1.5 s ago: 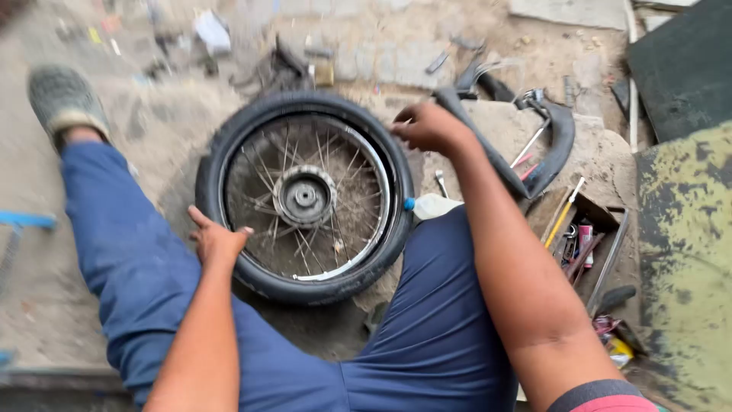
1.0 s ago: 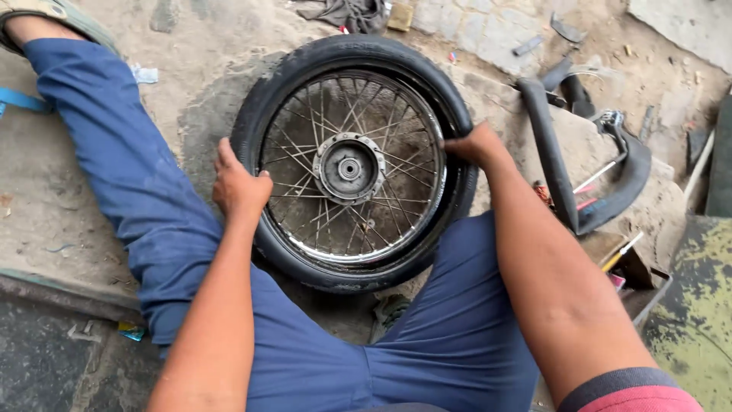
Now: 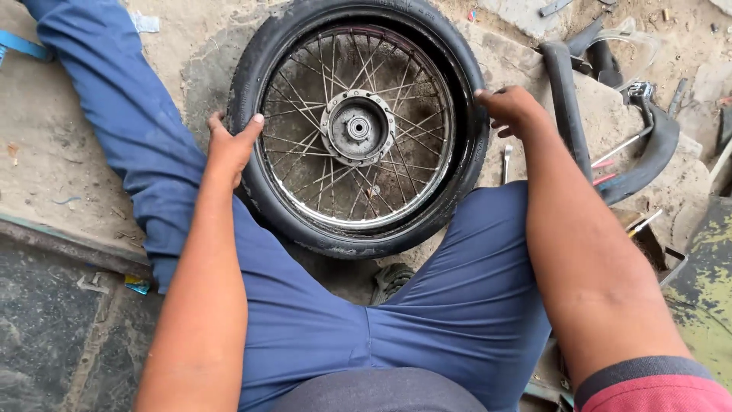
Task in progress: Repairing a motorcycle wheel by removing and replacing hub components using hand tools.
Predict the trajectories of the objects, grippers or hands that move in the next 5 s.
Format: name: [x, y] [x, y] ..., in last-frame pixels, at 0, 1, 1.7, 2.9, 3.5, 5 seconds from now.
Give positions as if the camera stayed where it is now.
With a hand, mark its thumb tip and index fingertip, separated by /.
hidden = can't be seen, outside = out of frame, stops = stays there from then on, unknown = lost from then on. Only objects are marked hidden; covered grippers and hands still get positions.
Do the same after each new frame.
black motorcycle tire: [358, 126] [351, 118] [396, 51] [470, 30] stops
spoked metal wheel rim with hub: [358, 128] [358, 128] [343, 133] [398, 124] [421, 131] hidden
left hand: [260, 118]/[220, 110] [242, 98]/[219, 92] [265, 137]/[257, 139] [345, 118]/[335, 111] [315, 120]/[335, 134] unknown
right hand: [475, 94]/[487, 108] [441, 97]/[464, 84] [384, 155]/[383, 119] [526, 100]/[490, 94] [518, 216]/[552, 159] [603, 302]/[645, 295]

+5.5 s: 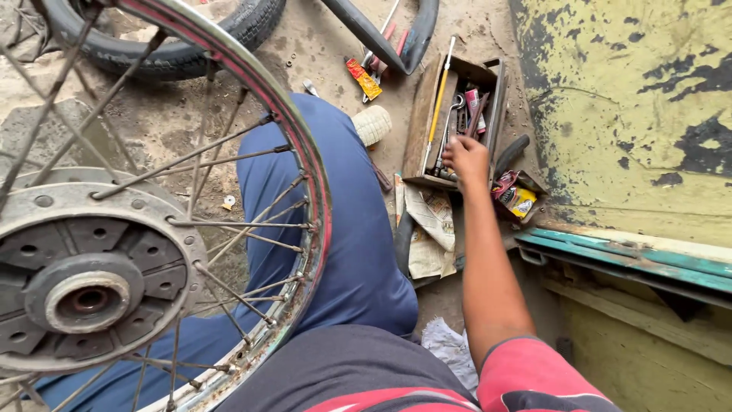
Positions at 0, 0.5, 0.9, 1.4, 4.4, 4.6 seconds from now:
spoked metal wheel rim with hub: hidden [159, 230] [106, 256] [100, 258] outside outside
long yellow-handled screwdriver: [438, 105] [470, 53] [294, 216] [267, 230] [165, 211] [171, 307]
right hand: [451, 138]/[449, 135] [458, 94]/[456, 83] [368, 217]/[334, 193] [358, 247]/[316, 210] [280, 111]/[230, 154] [268, 259]/[219, 202]

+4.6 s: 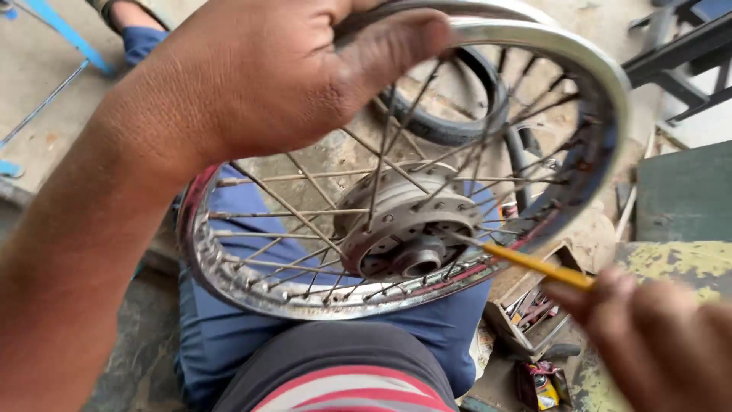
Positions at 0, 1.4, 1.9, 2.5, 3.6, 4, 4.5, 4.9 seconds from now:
spoked metal wheel rim with hub: [406, 223] [395, 226] [386, 230] [396, 227] [394, 229] [397, 227] [390, 227] [397, 233]
long yellow-handled screwdriver: [540, 267] hidden [576, 270] [565, 285] [544, 299] [543, 293] [540, 285] [522, 246]
black segmented rubber hub damper: [416, 250] [416, 250] [416, 250] [416, 250] [416, 250] [416, 250] [416, 250] [413, 280]
left hand: [434, 40]/[417, 23] [310, 85]/[336, 32] [298, 89]/[319, 43] [290, 94]/[307, 56] [287, 93]/[274, 68] [284, 92]/[275, 70] [274, 91]/[239, 100] [274, 95]/[229, 106]

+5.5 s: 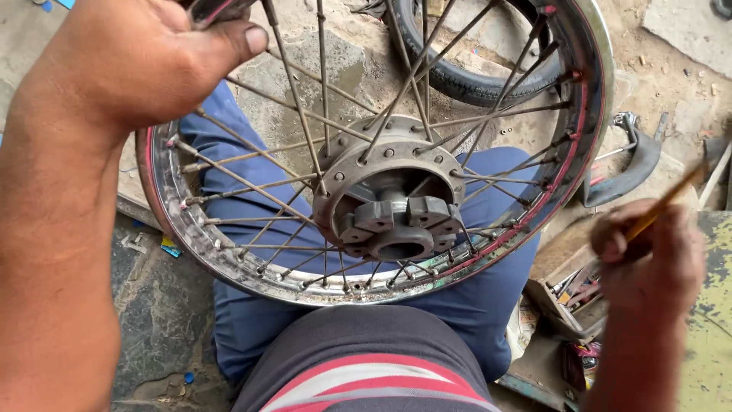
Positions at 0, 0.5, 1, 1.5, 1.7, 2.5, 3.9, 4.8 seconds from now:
spoked metal wheel rim with hub: [387, 189] [379, 185] [372, 184] [374, 182] [368, 186] [382, 178] [385, 162] [376, 175]
long yellow-handled screwdriver: [650, 217] [492, 185] [489, 177] [535, 171] [615, 165] [547, 172] [538, 165] [539, 139]
black segmented rubber hub damper: [400, 229] [392, 216] [384, 216] [418, 239] [546, 267] [558, 248] [523, 237] [478, 183]
left hand: [247, 46]/[207, 61] [249, 49]/[217, 59] [253, 47]/[235, 36] [243, 46]/[217, 61] [234, 51]/[223, 41] [238, 33]/[218, 58] [261, 39]/outside [253, 42]/outside
right hand: [665, 212]/[620, 231] [458, 239]/[454, 193] [455, 242]/[454, 199] [470, 224]/[487, 200] [562, 248]/[547, 187] [540, 236]/[518, 190] [527, 220]/[499, 187] [531, 158]/[492, 139]

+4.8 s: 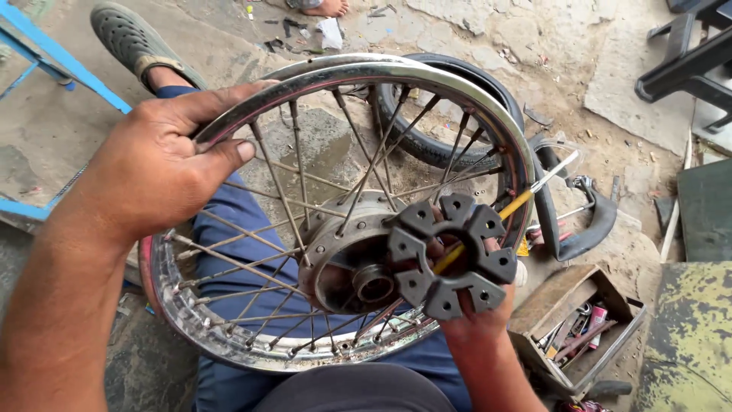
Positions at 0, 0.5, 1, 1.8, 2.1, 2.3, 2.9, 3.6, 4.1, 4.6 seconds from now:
spoked metal wheel rim with hub: [357, 254] [349, 266] [336, 265] [336, 277] [341, 273] [343, 271] [346, 269] [346, 272] [348, 269] [345, 263]
long yellow-handled screwdriver: [501, 215] [503, 200] [418, 88] [399, 181] [405, 168] [410, 166] [456, 189] [412, 214] [417, 212] [447, 270]
black segmented rubber hub damper: [451, 256] [453, 285] [332, 154] [323, 161] [330, 154] [330, 157] [370, 194] [335, 174] [344, 170] [313, 174]
left hand: [248, 147]/[258, 96] [248, 145]/[256, 82] [277, 161]/[217, 84] [274, 196]/[288, 136] [273, 177]/[278, 151] [280, 180]/[273, 146] [305, 219]/[286, 155] [238, 180]/[274, 173] [290, 199]/[275, 167] [274, 173]/[263, 162]
right hand: [496, 231]/[461, 214] [546, 235]/[465, 195] [398, 113]/[388, 85] [425, 167]/[389, 159] [388, 180]/[384, 188] [388, 179]/[386, 191] [415, 197]/[410, 173] [377, 219]/[380, 161] [415, 172]/[399, 197] [579, 206]/[523, 196]

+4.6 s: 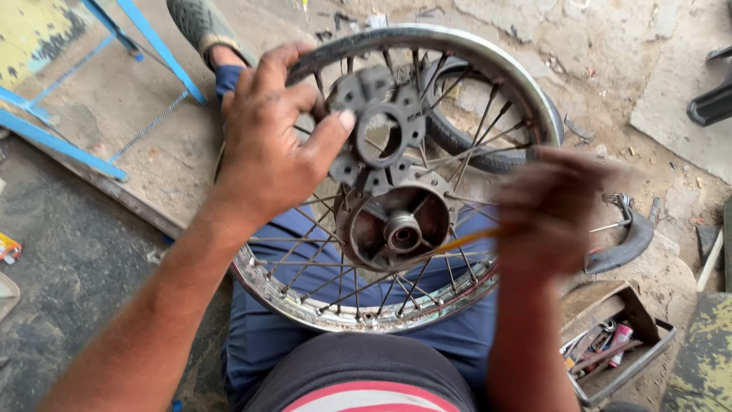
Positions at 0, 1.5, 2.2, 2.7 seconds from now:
long yellow-handled screwdriver: [486, 235] [701, 385] [531, 257] [542, 253]
left hand: [347, 124]/[336, 118] [345, 110]/[325, 113] [340, 113]/[321, 113] [339, 114]/[318, 117]
right hand: [618, 180]/[566, 167] outside/[724, 342] [484, 227]/[454, 232] [465, 222]/[446, 228]

